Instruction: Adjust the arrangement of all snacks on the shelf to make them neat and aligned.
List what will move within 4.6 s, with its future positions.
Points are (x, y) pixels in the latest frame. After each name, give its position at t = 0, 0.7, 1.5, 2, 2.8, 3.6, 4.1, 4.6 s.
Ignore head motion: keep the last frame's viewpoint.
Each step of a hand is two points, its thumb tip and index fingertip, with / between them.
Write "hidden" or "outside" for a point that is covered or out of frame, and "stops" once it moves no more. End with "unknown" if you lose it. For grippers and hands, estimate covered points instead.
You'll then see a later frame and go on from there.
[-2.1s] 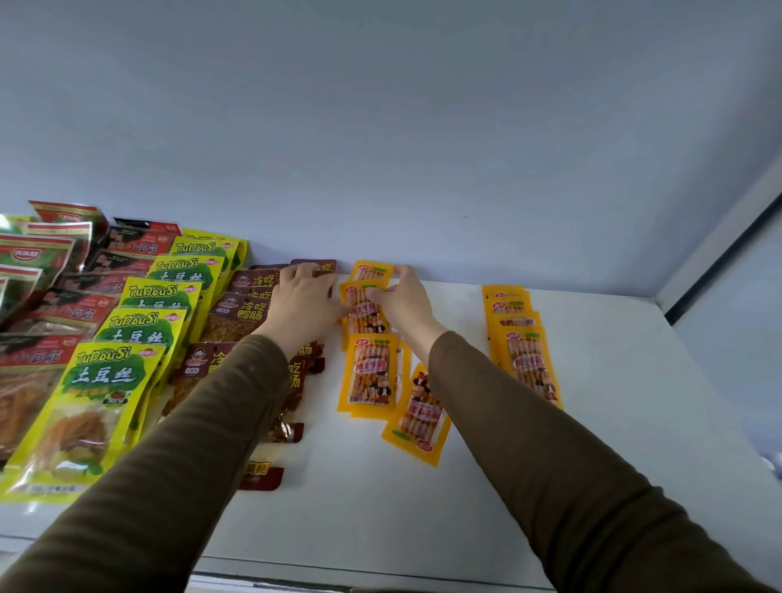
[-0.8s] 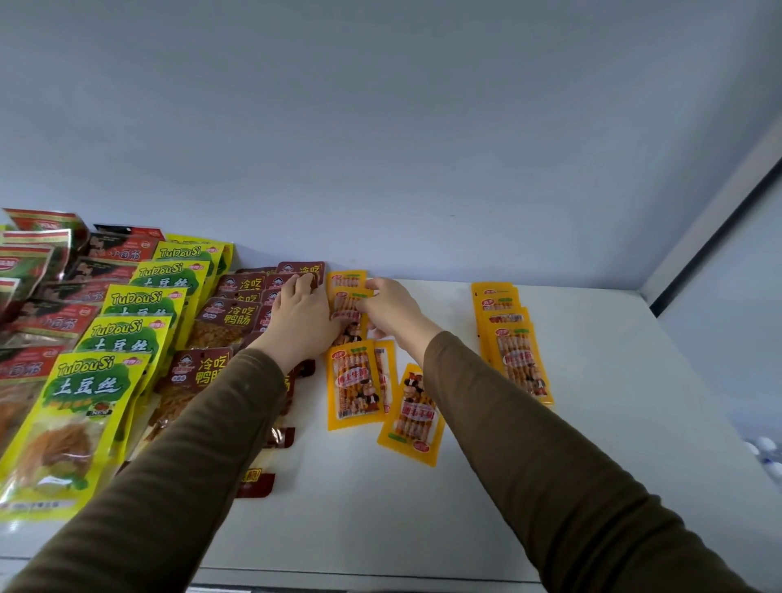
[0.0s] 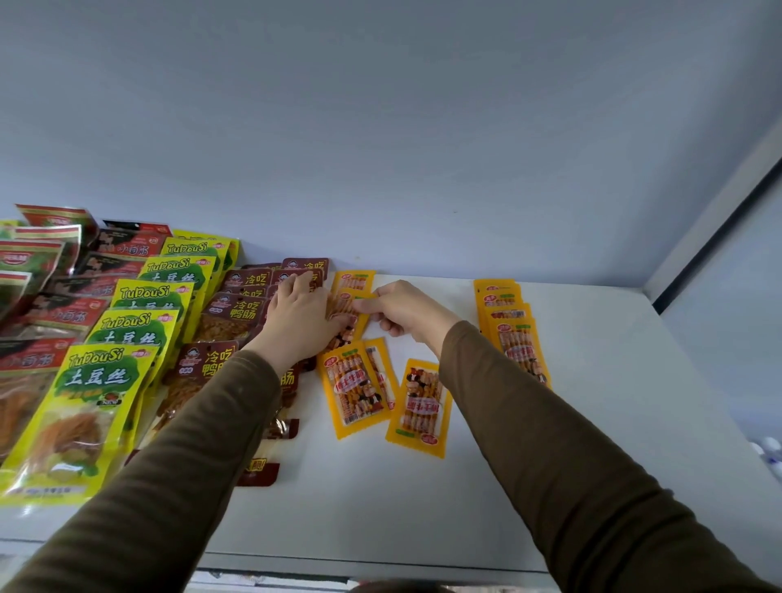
orange-yellow snack stick packet: (353, 388) (353, 388) (361, 396) (330, 367) (337, 350) (340, 337) stops
orange-yellow snack stick packet: (422, 407) (422, 407) (418, 417) (401, 399) (389, 384) (340, 384) (342, 373) (341, 370)
left hand: (348, 313)/(328, 289) (350, 313)/(327, 272) (379, 411)/(378, 335) (336, 346)/(350, 317) (356, 390)/(363, 342) (354, 397)/(332, 343) (362, 393)/(367, 346) (362, 397)/(369, 351)
right hand: (355, 306)/(370, 311) (359, 285)/(380, 282) (402, 420)/(420, 373) (401, 373)/(403, 349) (392, 353)/(395, 336) (360, 320)/(364, 300) (357, 285)/(363, 270) (359, 271)/(355, 258)

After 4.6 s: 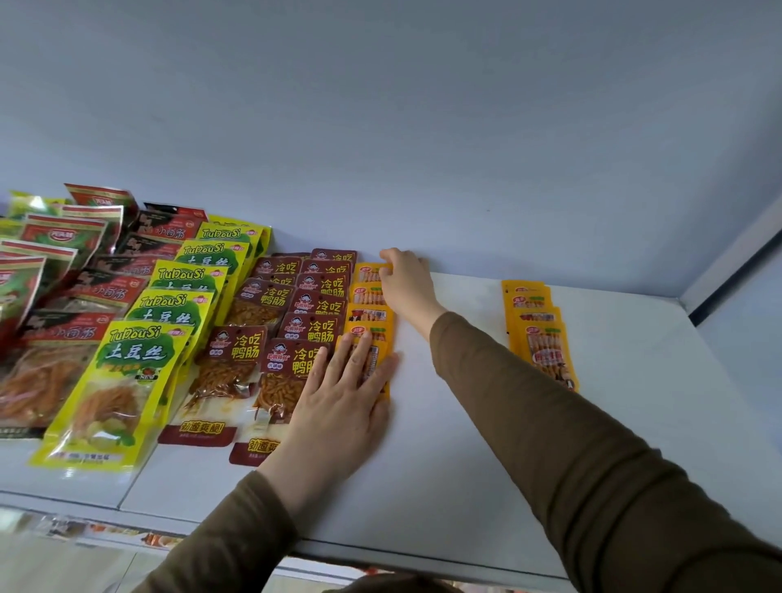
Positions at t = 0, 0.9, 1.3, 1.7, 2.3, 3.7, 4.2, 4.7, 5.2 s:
orange-yellow snack stick packet: (370, 362) (362, 380) stops
stack of orange-yellow snack packets: (539, 337) (539, 337) (539, 337) (539, 337) (502, 327) (428, 347) (428, 353) (423, 356) (423, 359)
left hand: (387, 390)/(395, 346) (393, 400)/(395, 350) (408, 401)/(402, 346) (537, 383)/(515, 316) (502, 320)/(490, 275) (466, 390)/(432, 329) (474, 403)/(443, 336) (468, 419)/(446, 353) (461, 428)/(446, 371)
right hand: (388, 266)/(383, 252) (389, 268)/(381, 259) (373, 288)/(375, 268) (540, 278)/(548, 263) (511, 303)/(521, 274) (436, 293)/(426, 291) (428, 291)/(419, 282) (432, 298)/(430, 303) (430, 301)/(435, 307)

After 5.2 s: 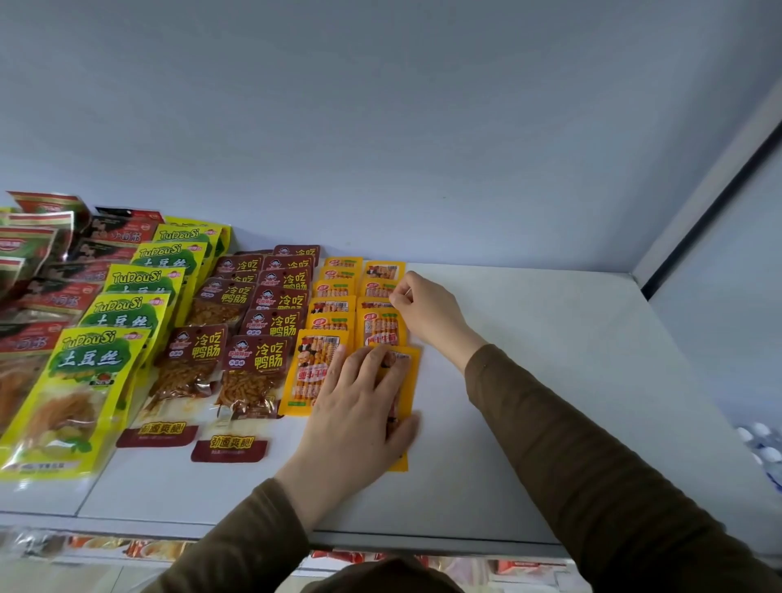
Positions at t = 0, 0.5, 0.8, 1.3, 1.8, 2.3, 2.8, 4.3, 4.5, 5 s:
orange-yellow snack stick packet: (312, 370) (312, 370) (312, 370) (312, 370) (312, 370) (328, 361) (333, 361) (311, 395) stops
stack of orange-yellow snack packets: (385, 346) (384, 364) (383, 364) (379, 357) (382, 347) (377, 352) (378, 353) (380, 348) stops
left hand: (421, 408)/(408, 356) (393, 415)/(370, 370) (403, 455)/(398, 396) (401, 434)/(393, 379) (412, 388)/(405, 339) (349, 371)/(330, 319) (340, 380)/(327, 330) (349, 329)/(347, 285) (357, 299)/(356, 267) (368, 299)/(359, 264)
right hand: (392, 289)/(399, 295) (413, 298)/(422, 302) (401, 350)/(414, 341) (394, 315)/(410, 298) (389, 275)/(382, 268) (403, 280)/(400, 265) (368, 376)/(373, 325) (380, 309)/(393, 278) (399, 285)/(407, 275) (406, 272)/(405, 263)

